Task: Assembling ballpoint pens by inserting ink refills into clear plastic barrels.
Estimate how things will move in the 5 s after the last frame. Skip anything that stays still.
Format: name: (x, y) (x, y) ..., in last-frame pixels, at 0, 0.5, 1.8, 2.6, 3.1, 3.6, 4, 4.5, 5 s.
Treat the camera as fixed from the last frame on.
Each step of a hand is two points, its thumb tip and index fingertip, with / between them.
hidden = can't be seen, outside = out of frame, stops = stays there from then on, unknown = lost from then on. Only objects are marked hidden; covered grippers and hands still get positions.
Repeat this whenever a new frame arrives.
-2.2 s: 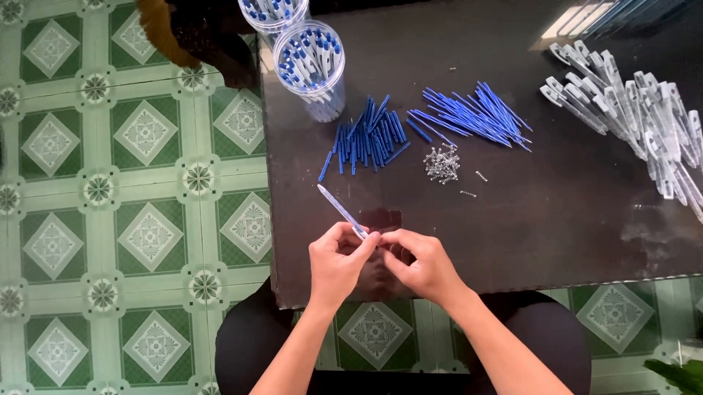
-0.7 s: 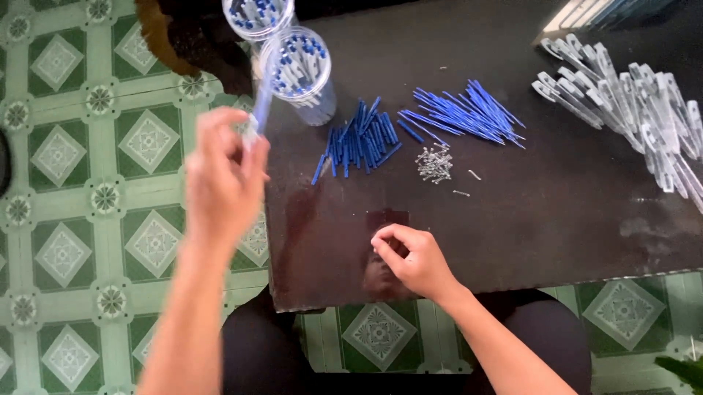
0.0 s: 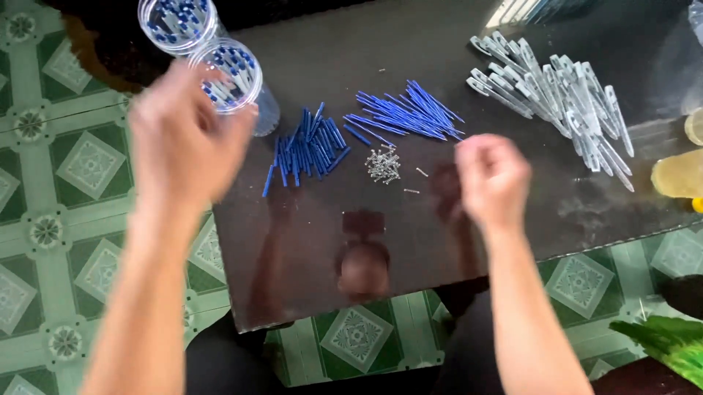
clear pen barrel: hidden (511, 101) (305, 239) (308, 255) (306, 250) (306, 251) (312, 255) (301, 231) (314, 236)
thin blue ink refill: hidden hidden (448, 120) (342, 247) (334, 241) (336, 240) (341, 243) (348, 248) (349, 265)
small metal spring: (412, 191) (412, 191) (412, 191) (388, 202) (384, 210) (367, 218) (360, 227) (353, 218) (333, 248)
left hand: (247, 107)/(225, 86) (347, 268)/(348, 262) (304, 245)/(313, 245) (325, 260)/(334, 254) (320, 253)/(331, 245) (319, 252)/(334, 248) (325, 255)/(337, 249) (313, 244)/(323, 242) (325, 245)/(327, 233)
right hand: (467, 146)/(464, 147) (516, 116)/(517, 119) (464, 136)/(465, 133) (392, 209)/(386, 202) (389, 216)/(384, 206) (374, 215)/(369, 208) (364, 227)/(364, 206) (348, 237)/(341, 243) (340, 259)/(338, 257)

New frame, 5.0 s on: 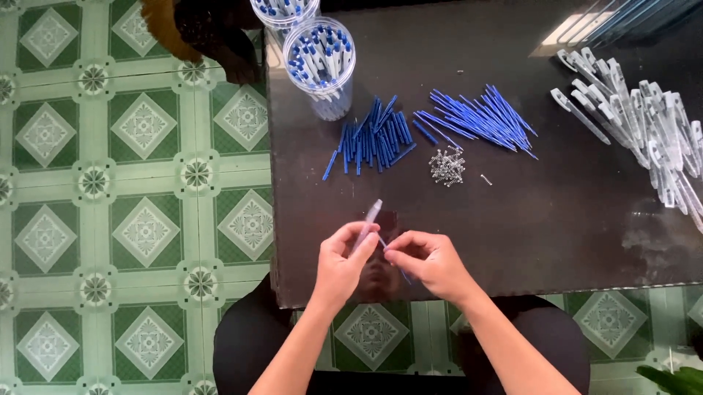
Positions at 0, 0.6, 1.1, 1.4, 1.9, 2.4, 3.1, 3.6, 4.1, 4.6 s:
clear pen barrel: (366, 226) (328, 214) (355, 228) (351, 228) (295, 213) (311, 217) (306, 216) (318, 219) (342, 224) (347, 222)
thin blue ink refill: (395, 261) (385, 263) (393, 257) (385, 253) (334, 218) (350, 225) (347, 223) (359, 227) hidden hidden
small metal spring: (382, 241) (366, 247) hidden hidden hidden hidden hidden hidden hidden hidden
dark blue plastic tube: (403, 154) (403, 154) (403, 154) (403, 154) (402, 161) (403, 235) (395, 222) (386, 229) (378, 234) hidden
left hand: (375, 237)/(378, 225) (328, 217)/(325, 204) (371, 237)/(362, 224) (375, 244)/(360, 226) (317, 213)/(299, 207) (332, 219)/(315, 212) (329, 215)/(312, 210) (342, 220)/(325, 213) (350, 222)/(366, 221) (358, 224)/(370, 217)
right hand: (388, 253)/(386, 251) (382, 264)/(379, 262) (386, 254)/(391, 249) (388, 247)/(398, 245) (403, 165)/(400, 163) (408, 231)/(410, 216) (405, 224)/(405, 215) (392, 237)/(391, 228) (386, 242)/(386, 234) (384, 245)/(385, 239)

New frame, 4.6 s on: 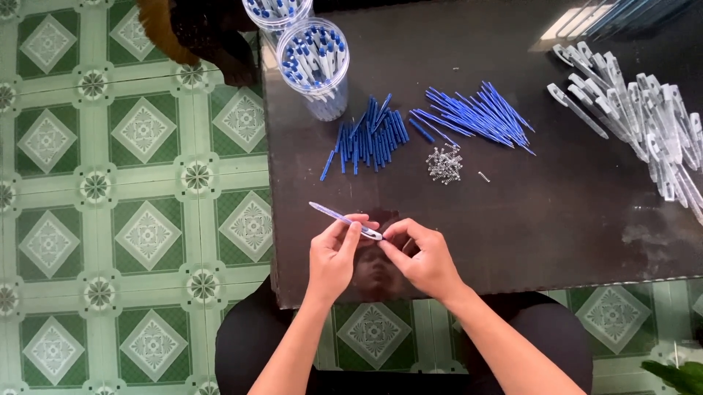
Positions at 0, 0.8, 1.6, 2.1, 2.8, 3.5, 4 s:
clear pen barrel: (346, 222) (344, 221) (283, 88) hidden hidden hidden hidden
clear pen barrel: (578, 111) (578, 111) (578, 111) (578, 111) (596, 110) (377, 229) (339, 218)
left hand: (357, 224)/(369, 216) (346, 221)/(366, 215) (278, 93)/(272, 93) (367, 189)/(352, 195) (399, 246)/(398, 247) (364, 227)/(380, 217) (347, 222)/(354, 211)
right hand: (383, 244)/(384, 238) (387, 238)/(383, 235) (382, 238)/(380, 238) (573, 141)/(566, 133) (605, 139)/(604, 135) (533, 158)/(541, 151) (487, 193)/(483, 199)

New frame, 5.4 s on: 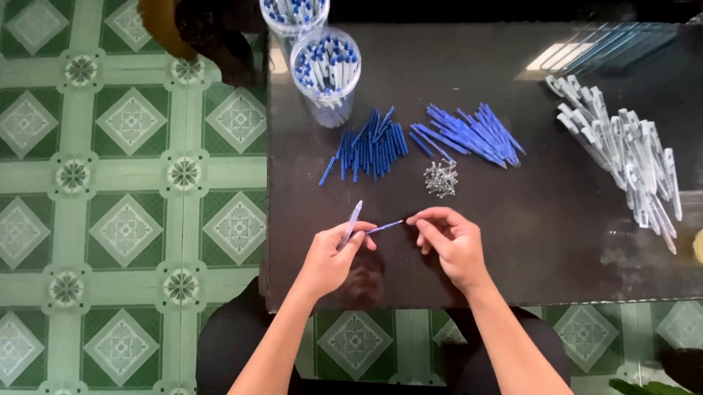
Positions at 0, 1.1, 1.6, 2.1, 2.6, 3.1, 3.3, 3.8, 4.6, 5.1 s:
clear pen barrel: (350, 225) (327, 213) (336, 218) (355, 230) (301, 209) (285, 206) (285, 208) (284, 208) (299, 211) (298, 211)
thin blue ink refill: (376, 230) (389, 266) (385, 273) (390, 267) (350, 227) (337, 219) (337, 219) (336, 219) (355, 230) (357, 230)
small metal spring: (410, 221) (391, 235) (371, 252) hidden hidden hidden hidden hidden hidden hidden
dark blue plastic tube: hidden hidden hidden hidden hidden (385, 162) (381, 178) (381, 184) (388, 192) (388, 192)
left hand: (359, 237)/(374, 231) (328, 214)/(346, 212) (337, 216)/(339, 214) (366, 232)/(364, 227) (306, 206)/(303, 204) (290, 202)/(288, 201) (291, 202)/(289, 201) (290, 202)/(288, 201) (303, 208)/(300, 207) (303, 207)/(300, 206)
right hand: (421, 223)/(417, 216) (388, 252)/(382, 254) (378, 261)/(374, 264) (380, 258)/(386, 249) (423, 209)/(421, 204) (393, 177)/(399, 181) (393, 187)/(401, 188) (397, 189)/(403, 189) (393, 242)/(395, 239) (389, 242)/(388, 241)

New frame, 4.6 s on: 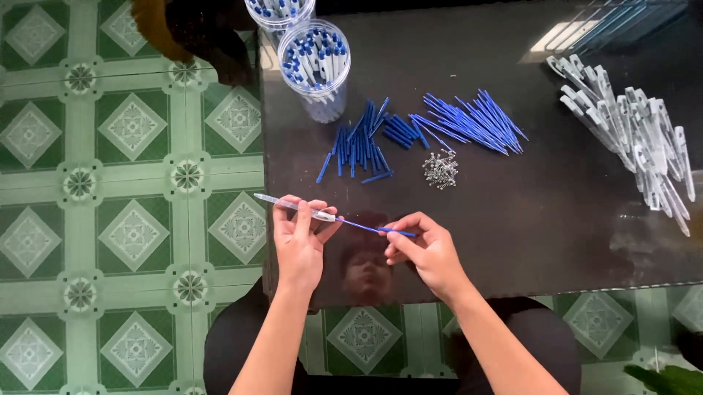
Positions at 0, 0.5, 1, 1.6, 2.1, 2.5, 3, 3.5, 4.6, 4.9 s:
clear pen barrel: (295, 207) (295, 208) (296, 208) (315, 211) (343, 219) (335, 199) hidden hidden hidden hidden
dark blue plastic tube: (398, 232) (394, 233) (395, 233) (376, 235) hidden hidden hidden hidden hidden hidden
clear pen barrel: hidden hidden hidden hidden hidden hidden hidden (599, 128) (365, 233) (357, 223)
left hand: (300, 204)/(297, 203) (299, 203)/(297, 202) (302, 203)/(299, 201) (324, 210)/(320, 207) (358, 220)/(353, 216) (336, 216)/(340, 185) (285, 46)/(290, 0) (384, 244)/(386, 238) (358, 236)/(375, 230) (354, 223)/(368, 224)
right hand: (392, 234)/(395, 231) (388, 235)/(388, 233) (388, 236)/(389, 232) (382, 245)/(378, 236) (375, 251)/(380, 237) (386, 239)/(383, 239) (385, 237)/(384, 242) (610, 147)/(617, 136) (506, 158)/(507, 153) (501, 158)/(506, 152)

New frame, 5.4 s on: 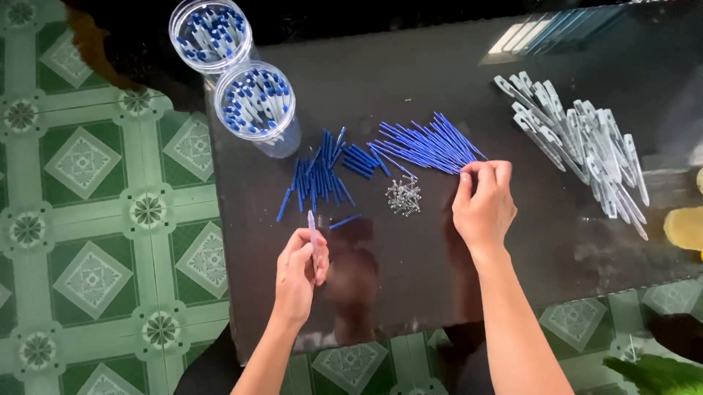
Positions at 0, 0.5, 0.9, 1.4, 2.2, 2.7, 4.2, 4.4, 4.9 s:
clear pen barrel: (314, 241) (318, 240) (317, 241) (317, 239) (334, 261) (298, 252) (304, 248) (295, 245) (252, 225)
thin blue ink refill: hidden hidden hidden (460, 150) (348, 280) (327, 245) (338, 254) (332, 255) (326, 267)
small metal spring: hidden hidden hidden hidden hidden (409, 193) (339, 241) (327, 230) (307, 249)
left hand: (310, 245)/(323, 244) (314, 240)/(329, 241) (313, 243)/(328, 244) (312, 240)/(327, 241) (353, 270)/(351, 269) (329, 248)/(330, 245) (341, 253)/(338, 249) (338, 245)/(333, 238) (248, 224)/(258, 202)
right hand: (466, 176)/(466, 178) (458, 176)/(459, 176) (456, 183)/(460, 182) (478, 171)/(477, 168) (355, 258)/(354, 253) (417, 198)/(412, 194) (349, 272)/(342, 250) (330, 277)/(326, 275) (338, 283)/(327, 287)

